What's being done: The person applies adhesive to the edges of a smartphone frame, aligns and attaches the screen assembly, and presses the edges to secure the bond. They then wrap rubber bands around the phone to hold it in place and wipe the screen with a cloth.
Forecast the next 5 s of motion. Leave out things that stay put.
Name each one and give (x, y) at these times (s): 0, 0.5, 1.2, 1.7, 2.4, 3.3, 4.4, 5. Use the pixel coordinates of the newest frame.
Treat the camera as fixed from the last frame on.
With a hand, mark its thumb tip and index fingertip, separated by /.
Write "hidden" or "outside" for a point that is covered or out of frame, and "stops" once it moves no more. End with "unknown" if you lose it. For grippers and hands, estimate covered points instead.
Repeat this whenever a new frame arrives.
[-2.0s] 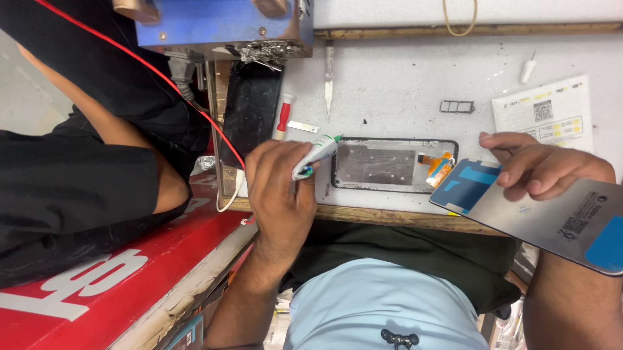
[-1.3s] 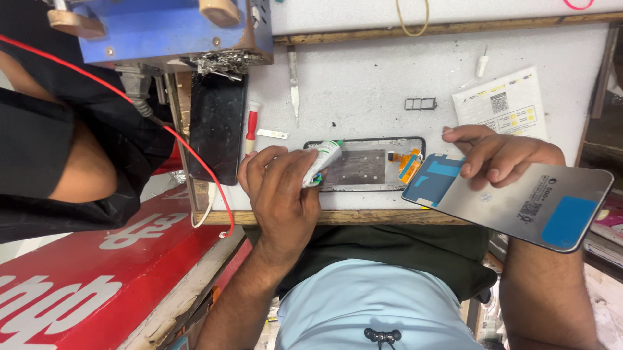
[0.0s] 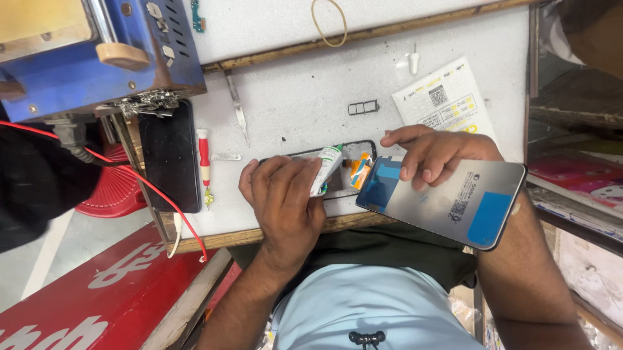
white glue tube with green nozzle: (326, 167) (257, 181) (268, 181) (259, 187) (253, 195) (236, 200) (270, 225) (286, 222)
phone screen assembly: (441, 194) (457, 198) (458, 195) (468, 189) (462, 182) (467, 185) (463, 191) (453, 195)
small blue film tab: (490, 219) (510, 220) (519, 212) (529, 211) hidden hidden hidden hidden
large notched blue film: (382, 185) (389, 185) (395, 180) (407, 176) (409, 173) (412, 174) (411, 178) (406, 182)
left hand: (310, 192)/(316, 162) (251, 193)/(241, 175) (259, 203)/(254, 178) (251, 203)/(244, 182) (243, 213)/(237, 192) (221, 222)/(220, 192) (252, 238)/(256, 215) (269, 229)/(277, 212)
right hand: (467, 201)/(439, 190) (466, 187)/(441, 185) (470, 176)/(450, 174) (474, 166)/(464, 167) (456, 177)/(461, 169) (454, 174)/(463, 164) (459, 179)/(468, 171) (449, 189)/(455, 179)

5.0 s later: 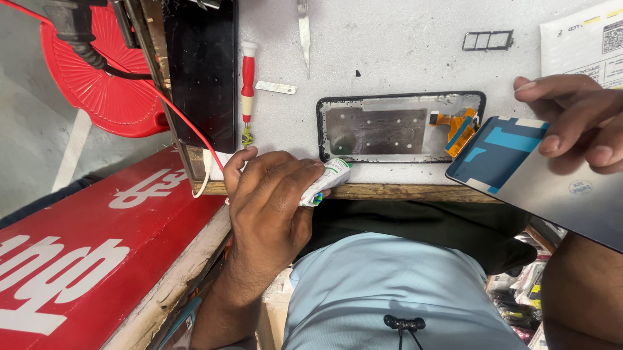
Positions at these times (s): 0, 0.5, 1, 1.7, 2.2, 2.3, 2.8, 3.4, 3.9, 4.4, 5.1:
white glue tube with green nozzle: (328, 180) (345, 178) (359, 178) (372, 177) (391, 178) (394, 179) (405, 180) (412, 185) (377, 16) outside outside
phone screen assembly: (569, 183) (575, 184) (577, 189) (595, 140) (594, 144) (595, 146) (612, 130) (613, 133) (619, 142) outside outside
large notched blue film: (497, 155) (497, 154) (494, 157) (486, 144) (483, 143) (484, 144) (494, 133) (495, 136) (493, 139) (511, 142) (533, 102)
left hand: (305, 184)/(321, 166) (317, 186)/(338, 164) (334, 184)/(355, 163) (351, 181)/(374, 163) (372, 183)/(395, 163) (372, 182)/(397, 163) (377, 184)/(410, 164) (387, 189)/(415, 167) (373, 25)/outside (523, 198)/(534, 176) (597, 181)/outside
right hand: (558, 173)/(589, 163) (569, 166)/(596, 159) (564, 168)/(592, 159) (598, 132)/(599, 119) outside/(588, 126) outside/(592, 127) (598, 130)/(615, 101) (613, 129)/(617, 107) outside/(618, 125) outside (594, 197)/outside

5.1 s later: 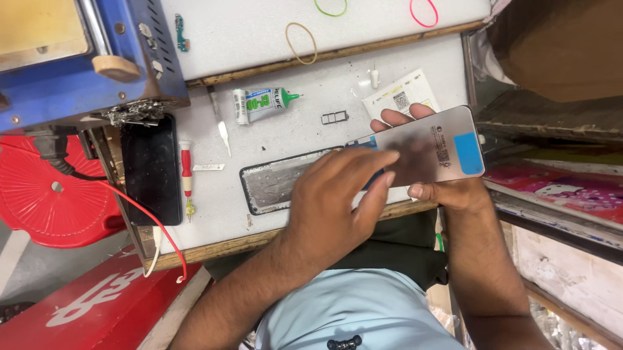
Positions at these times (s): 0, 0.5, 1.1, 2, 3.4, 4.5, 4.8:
phone screen assembly: (417, 151) (418, 141) (416, 145) (418, 154) (410, 162) stops
small blue film tab: (468, 154) (475, 156) (472, 158) (453, 219) (123, 174) stops
large notched blue film: (362, 146) (380, 145) (373, 150) (368, 158) (360, 163) (363, 164) (367, 164)
left hand: (390, 181)/(392, 155) (468, 176)/(463, 135) (461, 163)/(456, 140) (422, 216)/(430, 205) (376, 201)/(373, 187) (372, 198)/(375, 179) (377, 196)/(377, 183)
right hand: (414, 193)/(417, 108) (452, 186)/(422, 114) (447, 194)/(446, 127) (437, 200)/(424, 119) (409, 201)/(414, 124) (411, 198)/(411, 126) (415, 201)/(413, 129)

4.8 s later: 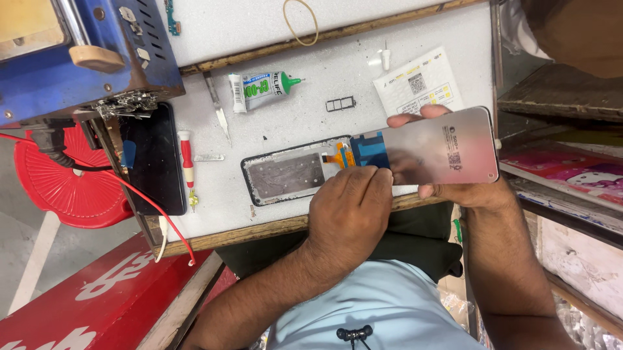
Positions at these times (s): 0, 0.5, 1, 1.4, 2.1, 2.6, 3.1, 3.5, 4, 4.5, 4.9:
phone screen assembly: (426, 151) (430, 150) (435, 154) (433, 153) (407, 160) stops
large notched blue film: (371, 151) (331, 154) (53, 221) outside hidden hidden hidden hidden hidden hidden hidden
left hand: (385, 184)/(385, 171) (314, 167)/(306, 161) (39, 282)/(38, 289) (315, 184)/(308, 144) (320, 172)/(324, 156) (327, 187)/(328, 171) (330, 180)/(328, 165) stops
right hand: (427, 191)/(428, 110) (425, 188)/(438, 116) (426, 189)/(442, 114) (424, 190)/(437, 114) (399, 200)/(403, 122) (399, 204)/(401, 118) (398, 203)/(399, 123) stops

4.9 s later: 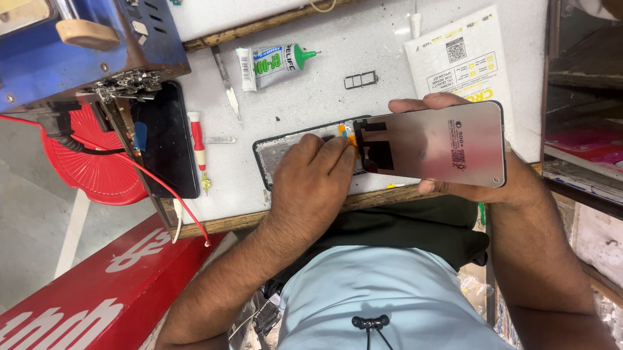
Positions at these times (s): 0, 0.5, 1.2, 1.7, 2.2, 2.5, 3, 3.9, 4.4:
phone screen assembly: (433, 144) (432, 144) (434, 146) (432, 143) (442, 145) (447, 139) (439, 136) (379, 163) (266, 187)
thin blue film strip: (345, 134) (345, 134) (345, 134) (342, 136) (350, 135) (248, 161) (109, 197) (38, 226) (38, 226)
left hand: (347, 163)/(349, 146) (344, 163)/(346, 153) (348, 167)/(350, 147) (348, 168)/(350, 150) (344, 163)/(347, 145) (313, 146)/(313, 136) (99, 206)/(94, 205) (169, 241)/(144, 244) (259, 209)/(275, 155)
right hand: (425, 192)/(428, 102) (423, 191)/(426, 102) (422, 194)/(426, 104) (423, 191)/(425, 102) (434, 194)/(436, 104) (457, 186)/(448, 93) (434, 165)/(456, 77) (360, 207)/(357, 84) (292, 227)/(251, 148)

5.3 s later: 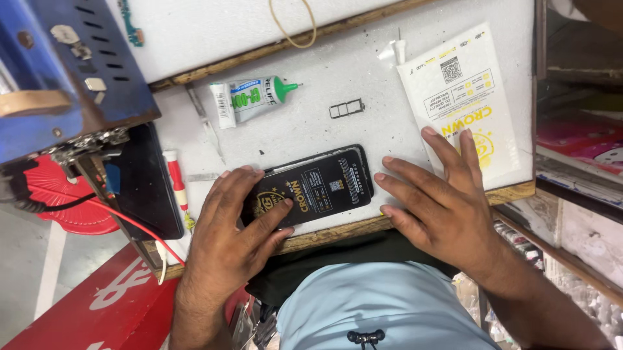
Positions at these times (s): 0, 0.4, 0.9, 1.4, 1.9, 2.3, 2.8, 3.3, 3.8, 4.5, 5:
phone screen assembly: (304, 193) (298, 203) (306, 192) (310, 187) (310, 187) (309, 186) (309, 187) (307, 187) (302, 192) (311, 199) (317, 228)
black smartphone frame: (304, 181) (304, 181) (304, 181) (304, 181) (304, 181) (304, 181) (304, 181) (304, 181) (304, 181) (313, 193) (318, 217)
left hand: (294, 238)/(291, 203) (280, 250)/(277, 210) (316, 221)/(325, 189) (320, 217)/(327, 185) (323, 218)/(328, 184) (323, 220)/(328, 184) (321, 221)/(328, 186) (321, 228)/(328, 187) (231, 213)/(216, 196) (274, 213)/(271, 200) (275, 234)/(272, 222)
right hand: (385, 211)/(382, 182) (346, 226)/(332, 181) (364, 225)/(360, 171) (376, 226)/(369, 189) (374, 228)/(370, 188) (376, 221)/(370, 189) (379, 216)/(368, 191) (381, 212)/(368, 193) (395, 200)/(379, 186) (372, 199)/(371, 170) (355, 224)/(353, 198)

